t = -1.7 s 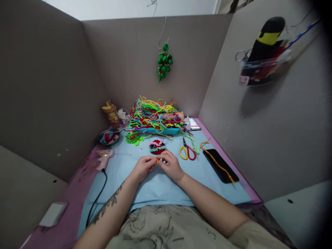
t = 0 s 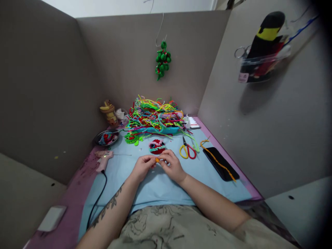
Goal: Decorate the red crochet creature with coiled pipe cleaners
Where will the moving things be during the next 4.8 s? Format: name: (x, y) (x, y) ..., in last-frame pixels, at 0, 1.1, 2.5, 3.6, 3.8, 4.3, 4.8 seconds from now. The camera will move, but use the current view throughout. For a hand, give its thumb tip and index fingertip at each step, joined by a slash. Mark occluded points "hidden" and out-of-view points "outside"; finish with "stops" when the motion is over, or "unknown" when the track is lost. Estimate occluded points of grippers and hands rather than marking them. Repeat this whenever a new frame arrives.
left hand: (157, 159)/(158, 161) (158, 161)/(159, 163) (158, 159)/(156, 166) stops

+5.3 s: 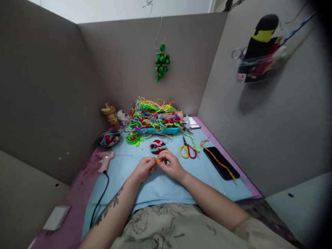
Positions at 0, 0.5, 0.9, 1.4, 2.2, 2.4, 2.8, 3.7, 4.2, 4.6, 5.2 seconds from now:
small coiled orange pipe cleaner: (158, 161) (159, 163) (159, 162) (158, 160) (157, 159) (157, 159) (157, 159) (158, 161) (158, 153) (158, 148) (156, 146)
left hand: (157, 158)/(155, 166) (158, 160)/(155, 168) (158, 159)/(155, 166) (158, 158)/(158, 161) (157, 159)/(159, 161) (157, 158)/(159, 160) (157, 158)/(158, 161) (159, 160)/(159, 163) (159, 159)/(158, 167) (152, 153)/(154, 151) (152, 153)/(152, 149)
right hand: (158, 162)/(158, 161) (158, 163)/(157, 162) (158, 163)/(157, 162) (160, 161)/(158, 159) (160, 160)/(157, 158) (160, 160)/(157, 157) (160, 161)/(157, 157) (160, 161)/(157, 160) (158, 160)/(156, 162) (158, 148)/(157, 149) (157, 145)/(158, 147)

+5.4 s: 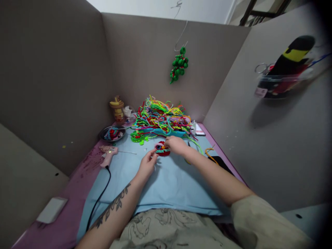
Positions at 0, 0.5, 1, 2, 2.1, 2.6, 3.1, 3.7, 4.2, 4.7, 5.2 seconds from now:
long orange pipe cleaner: (213, 159) (213, 159) (213, 159) (206, 148) (206, 148) (195, 154) (159, 167) (168, 179) (167, 165) (165, 142) (155, 151)
left hand: (159, 154)/(157, 149) (158, 154)/(157, 150) (158, 154)/(156, 150) (158, 152)/(158, 153) (158, 153)/(158, 154) (161, 155)/(162, 154) (158, 152)/(160, 154) (162, 157)/(163, 160) (165, 148)/(166, 151) (157, 146)/(161, 143) (158, 153)/(159, 153)
right hand: (168, 146)/(166, 148) (170, 151)/(162, 149) (174, 147)/(168, 142) (211, 154)/(208, 150) (209, 155)/(206, 149) (186, 148)/(181, 145) (163, 161)/(161, 158) (166, 155)/(164, 156) (165, 144)/(165, 146) (172, 143)/(171, 145) (163, 153)/(161, 151)

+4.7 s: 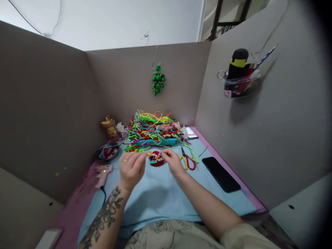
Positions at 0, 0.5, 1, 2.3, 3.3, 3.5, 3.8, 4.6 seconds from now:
long orange pipe cleaner: (153, 154) (147, 164) (147, 164) (149, 166) (145, 164) stops
left hand: (143, 159)/(146, 156) (150, 166)/(151, 165) (151, 168)/(152, 168) (148, 165)/(148, 167) (151, 166)/(150, 168) stops
right hand: (161, 153)/(161, 155) (155, 165)/(152, 163) (152, 166)/(153, 164) (151, 169)/(153, 170) (151, 167)/(150, 166) (153, 166)/(152, 166) (155, 165)/(153, 168) (151, 169)/(153, 169)

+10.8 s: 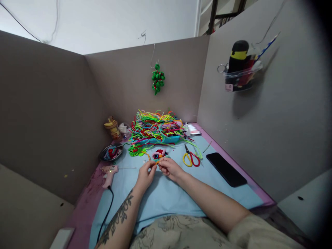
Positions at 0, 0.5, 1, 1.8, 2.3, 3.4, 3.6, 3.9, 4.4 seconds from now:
left hand: (156, 166)/(157, 166) (157, 165)/(157, 168) (155, 164)/(155, 166) (157, 166)/(159, 164) (154, 164)/(156, 164) (156, 165)/(157, 171) (157, 166)/(157, 171) (156, 165)/(158, 172) (158, 166)/(157, 174)

